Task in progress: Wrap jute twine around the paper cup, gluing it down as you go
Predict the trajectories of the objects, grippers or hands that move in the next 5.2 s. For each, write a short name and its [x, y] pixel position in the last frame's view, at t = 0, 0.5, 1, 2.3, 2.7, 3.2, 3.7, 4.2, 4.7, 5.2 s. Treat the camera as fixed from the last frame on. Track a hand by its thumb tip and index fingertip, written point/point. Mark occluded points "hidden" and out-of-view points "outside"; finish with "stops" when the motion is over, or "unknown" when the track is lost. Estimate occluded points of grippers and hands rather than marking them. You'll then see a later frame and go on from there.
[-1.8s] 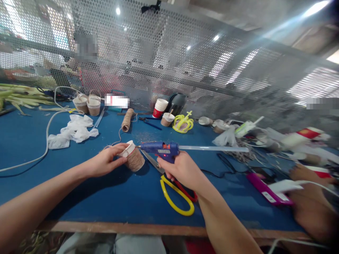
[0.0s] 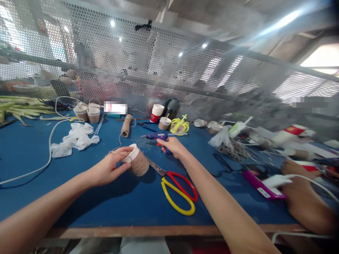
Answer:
twine-wrapped paper cup: [138, 161] [138, 163] [138, 164] [140, 167] [140, 163] [135, 165] [137, 167] stops
jute twine strand: [120, 143] [120, 143] [135, 137] [141, 139] [142, 136] [134, 142] [133, 143] [134, 143] [137, 142] [137, 142]
left hand: [131, 164]/[133, 167] [132, 165]/[134, 169] [131, 163]/[136, 160] [131, 166]/[137, 164] [131, 173]/[136, 157] [138, 171]/[137, 166] [137, 169]/[136, 169] [136, 170]/[134, 171] [136, 173]/[136, 168] [134, 168]/[133, 168]
right hand: [156, 140]/[160, 145] [136, 143]/[138, 141] [137, 144]/[137, 147] [146, 148]/[145, 153] [147, 148]/[146, 150] [140, 154]/[140, 157] stops

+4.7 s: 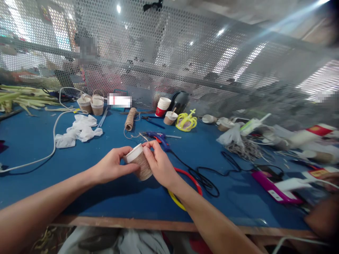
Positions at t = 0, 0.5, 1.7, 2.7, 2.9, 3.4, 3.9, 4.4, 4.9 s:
twine-wrapped paper cup: [140, 163] [139, 162] [138, 164] [141, 167] [144, 175] [152, 187] [145, 159] [141, 155] [135, 151]
blue hot glue gun: [159, 138] [159, 138] [159, 138] [159, 138] [159, 138] [159, 138] [156, 135] [161, 129] [161, 147]
jute twine strand: [141, 135] [141, 135] [140, 137] [134, 141] [134, 145] [119, 157] [123, 142] [122, 141] [120, 139]
left hand: [139, 167]/[138, 162] [137, 162]/[136, 162] [138, 165]/[138, 160] [138, 168]/[136, 169] [139, 174]/[141, 175] [144, 191]/[149, 192] [139, 160]/[136, 164] [135, 158]/[132, 160] [132, 152]/[133, 153]
right hand: [145, 147]/[144, 150] [145, 150]/[144, 152] [142, 152]/[144, 150] [144, 146]/[141, 148] [141, 146]/[137, 155] [110, 151]/[111, 154] [157, 135]/[159, 137] [163, 137]/[164, 132] [155, 156]/[160, 163]

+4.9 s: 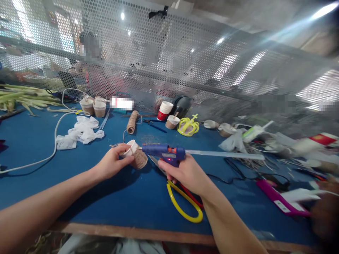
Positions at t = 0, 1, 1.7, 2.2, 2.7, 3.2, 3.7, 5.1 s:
blue hot glue gun: [166, 153] [163, 157] [163, 157] [161, 161] [161, 161] [162, 159] [166, 154] [167, 155]
left hand: [135, 157]/[135, 157] [135, 157]/[136, 158] [135, 157]/[137, 154] [134, 157]/[136, 158] [134, 157]/[135, 158] [135, 157]/[139, 151] stops
right hand: [159, 162]/[163, 169] [161, 163]/[158, 164] [160, 163]/[158, 164] [159, 165]/[155, 168] [159, 166]/[156, 168] [161, 164]/[156, 166] [163, 163]/[159, 164] [161, 162]/[163, 169]

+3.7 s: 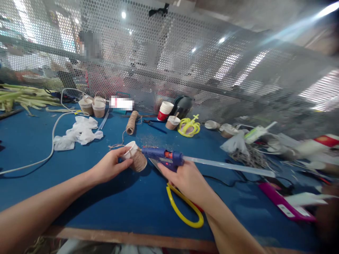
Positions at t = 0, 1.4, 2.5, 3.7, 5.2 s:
blue hot glue gun: [165, 157] [166, 158] [166, 157] [160, 164] [160, 140]
left hand: [134, 160]/[136, 156] [133, 161]/[137, 154] [131, 163]/[138, 153] [131, 162]/[138, 152] [131, 161]/[131, 162]
right hand: [162, 165]/[158, 166] [160, 165]/[162, 171] [160, 163]/[165, 172] [156, 172]/[158, 180] [158, 138]/[160, 138]

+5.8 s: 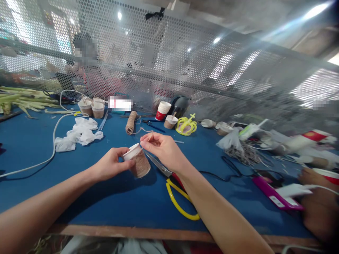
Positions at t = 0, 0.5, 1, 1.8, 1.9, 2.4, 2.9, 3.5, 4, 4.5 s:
twine-wrapped paper cup: [138, 162] [142, 167] [143, 169] [144, 163] [144, 163] [146, 161] [145, 161] [142, 163] stops
jute twine strand: [142, 131] [143, 138] [145, 139] [143, 137] [143, 135] [145, 132] [145, 133] [143, 136] stops
left hand: [135, 161]/[136, 162] [138, 167]/[142, 163] [138, 169]/[143, 162] [137, 160]/[137, 150] [126, 140]/[128, 144] [125, 137]/[122, 138] [121, 137]/[119, 137] [136, 163]/[135, 154] [137, 165]/[137, 162] [137, 169]/[137, 162]
right hand: [142, 143]/[145, 145] [147, 148]/[151, 151] [148, 150]/[151, 152] [149, 145]/[149, 150] [149, 144]/[150, 151] [151, 144]/[152, 150] [150, 145]/[150, 150] [145, 149]/[147, 151] stops

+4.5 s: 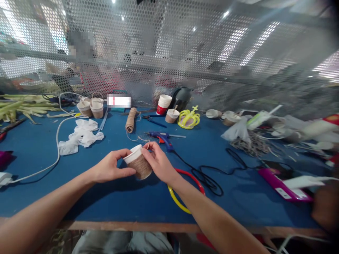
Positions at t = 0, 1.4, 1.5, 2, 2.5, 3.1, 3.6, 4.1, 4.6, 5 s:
twine-wrapped paper cup: [139, 163] [142, 163] [142, 163] [148, 173] [149, 164] [140, 157] stops
blue hot glue gun: [162, 138] [162, 138] [162, 138] [162, 138] [162, 138] [166, 127] [168, 151] [163, 157] [162, 161] [163, 160]
jute twine strand: [139, 138] [142, 140] [141, 140] [133, 138] [128, 147] [123, 140] stops
left hand: [136, 169]/[136, 162] [142, 166]/[144, 165] [142, 163]/[143, 163] [142, 172]/[142, 175] [137, 167]/[138, 172] [134, 158]/[135, 162] [134, 156]/[136, 157] [135, 158]/[137, 159] [136, 158]/[139, 154] [134, 159]/[138, 150]
right hand: [143, 148]/[144, 149] [143, 150]/[145, 152] [143, 150]/[145, 152] [135, 145]/[136, 145] [137, 141]/[139, 145] [166, 138]/[167, 133] [160, 160]/[163, 164] [158, 164]/[164, 172] [158, 165]/[158, 169] [159, 165]/[167, 173]

